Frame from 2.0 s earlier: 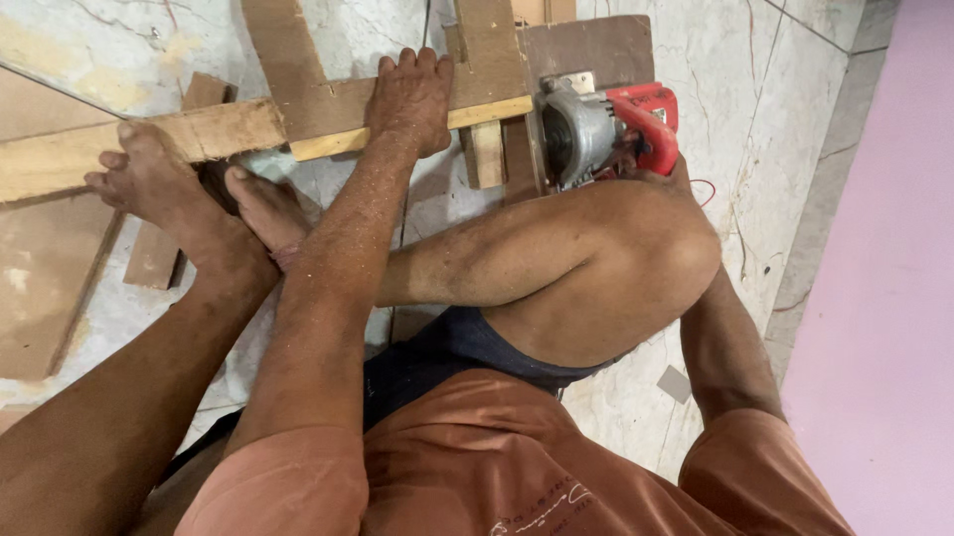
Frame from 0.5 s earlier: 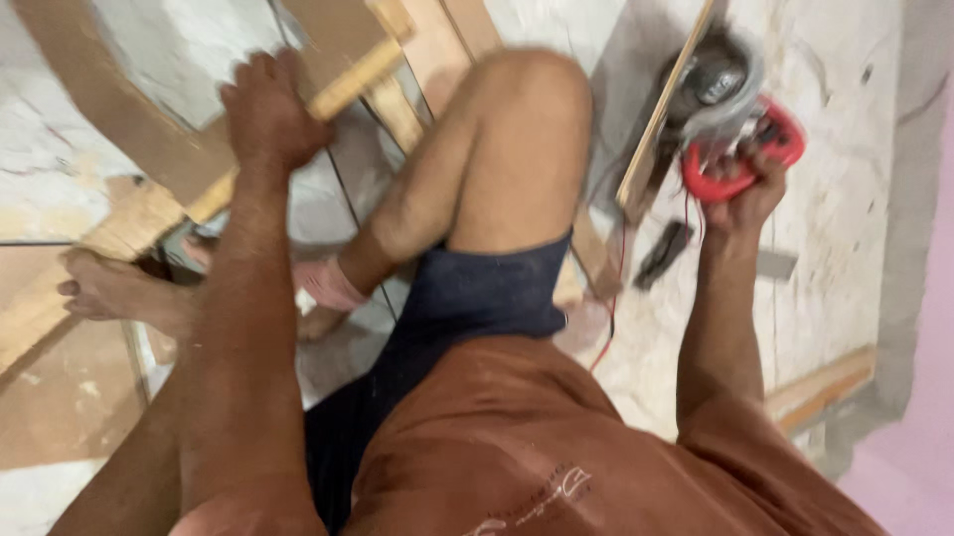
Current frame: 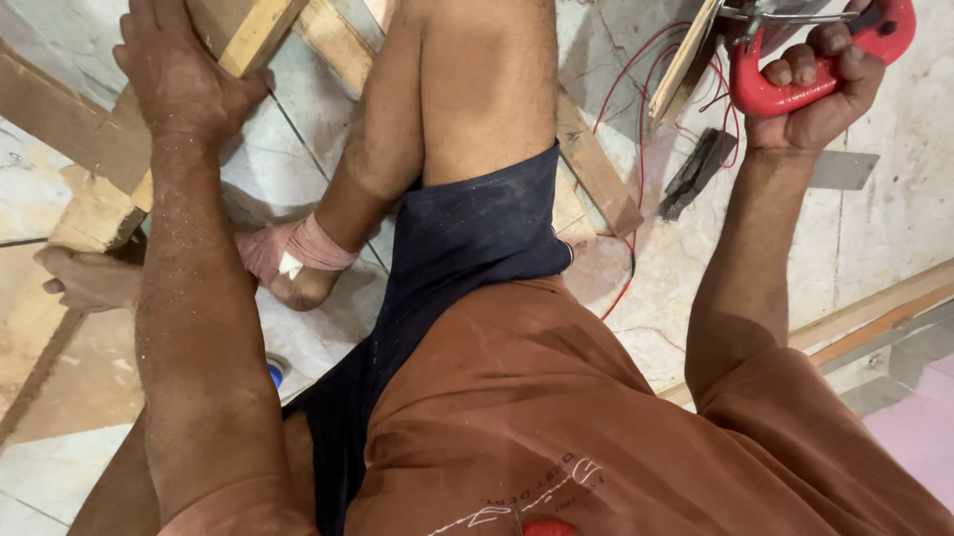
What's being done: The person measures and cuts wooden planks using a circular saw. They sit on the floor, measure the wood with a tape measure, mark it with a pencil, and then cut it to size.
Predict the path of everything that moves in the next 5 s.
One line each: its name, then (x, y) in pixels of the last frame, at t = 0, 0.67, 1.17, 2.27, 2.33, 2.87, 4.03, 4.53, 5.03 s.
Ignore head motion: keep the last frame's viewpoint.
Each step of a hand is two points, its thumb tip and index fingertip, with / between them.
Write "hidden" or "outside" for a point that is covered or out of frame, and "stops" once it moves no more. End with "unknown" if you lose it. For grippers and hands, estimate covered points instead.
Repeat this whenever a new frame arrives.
red circular saw with brown board base: (775, 37) outside outside outside outside outside outside outside outside
brown triangular wooden frame: (119, 104) (176, 31) (168, 15) (193, 58) (195, 67) (201, 87) (197, 80) outside outside
left hand: (265, 85)/outside (286, 48)/outside (285, 44)/outside (287, 54)/outside (290, 54)/outside (286, 65)/outside (285, 59)/outside (273, 40)/outside (269, 62)/outside
right hand: (854, 50)/(842, 42) outside outside outside outside outside outside outside outside

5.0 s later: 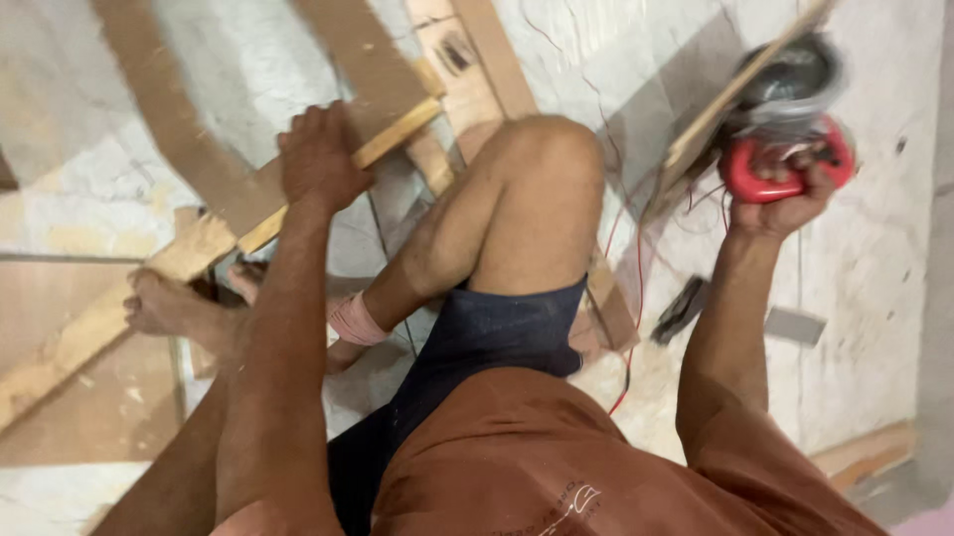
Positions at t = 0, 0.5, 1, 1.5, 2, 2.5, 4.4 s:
red circular saw with brown board base: (775, 119) (757, 237) (741, 252) (746, 226) (767, 196) stops
long pale wooden plank: (97, 328) (97, 328) (97, 328) (97, 328) (97, 328) (97, 328) (151, 265)
brown triangular wooden frame: (253, 97) (287, 61) (297, 42) (284, 51) (270, 59) (268, 82) (224, 70)
left hand: (367, 170)/(341, 108) (352, 183)/(322, 116) (346, 191)/(316, 122) (354, 179)/(318, 111) (358, 183)/(325, 116) (363, 188)/(331, 116) unknown
right hand: (808, 155)/(813, 142) (766, 272)/(756, 249) (735, 282)/(721, 268) (741, 256)/(718, 238) (536, 251)/(534, 235) (449, 128)/(438, 93) (461, 101)/(456, 78)

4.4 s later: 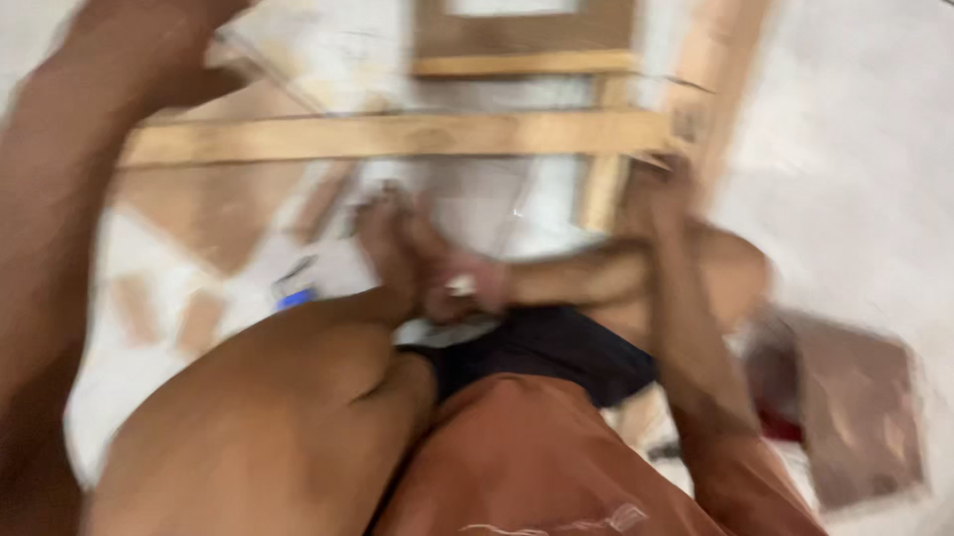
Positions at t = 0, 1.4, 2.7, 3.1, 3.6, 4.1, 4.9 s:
long pale wooden plank: (358, 137) (413, 126) (373, 120) (392, 122) (325, 105) (369, 132) outside
right hand: (648, 159)/(657, 137) (638, 168)/(666, 128) (624, 165)/(661, 120) (641, 157)/(668, 116) (659, 131)/(685, 89) (826, 138)/(824, 119) (525, 192)/(521, 158)

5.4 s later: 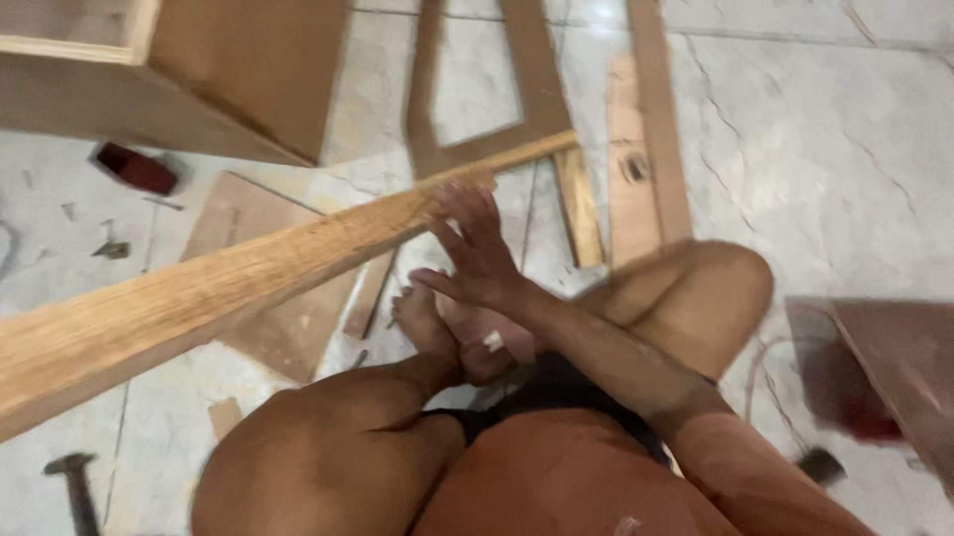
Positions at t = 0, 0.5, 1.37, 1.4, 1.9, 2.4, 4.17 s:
long pale wooden plank: (209, 298) (399, 244) (431, 235) (426, 232) (490, 204) (470, 214) (454, 223)
blue and white tape measure: (361, 404) (361, 404) (361, 404) (361, 404) (361, 404) (362, 392) (559, 235)
right hand: (416, 271)/(428, 214) (568, 224)/(568, 178) (637, 228)/(650, 190) (638, 228)/(650, 194) (631, 211)/(634, 180) (610, 234)/(601, 209) (582, 232)/(593, 225)

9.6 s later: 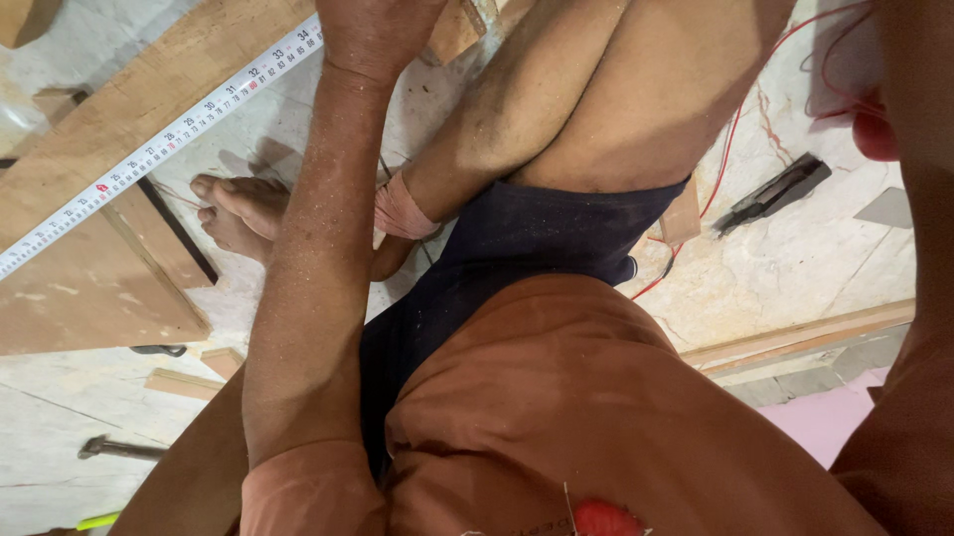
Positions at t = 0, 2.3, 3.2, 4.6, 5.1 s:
long pale wooden plank: (149, 97) (149, 97) (149, 97) (149, 97) (143, 29)
blue and white tape measure: hidden hidden (356, 151) outside outside
green pencil: hidden (300, 62) (168, 256) (389, 89) (406, 120)

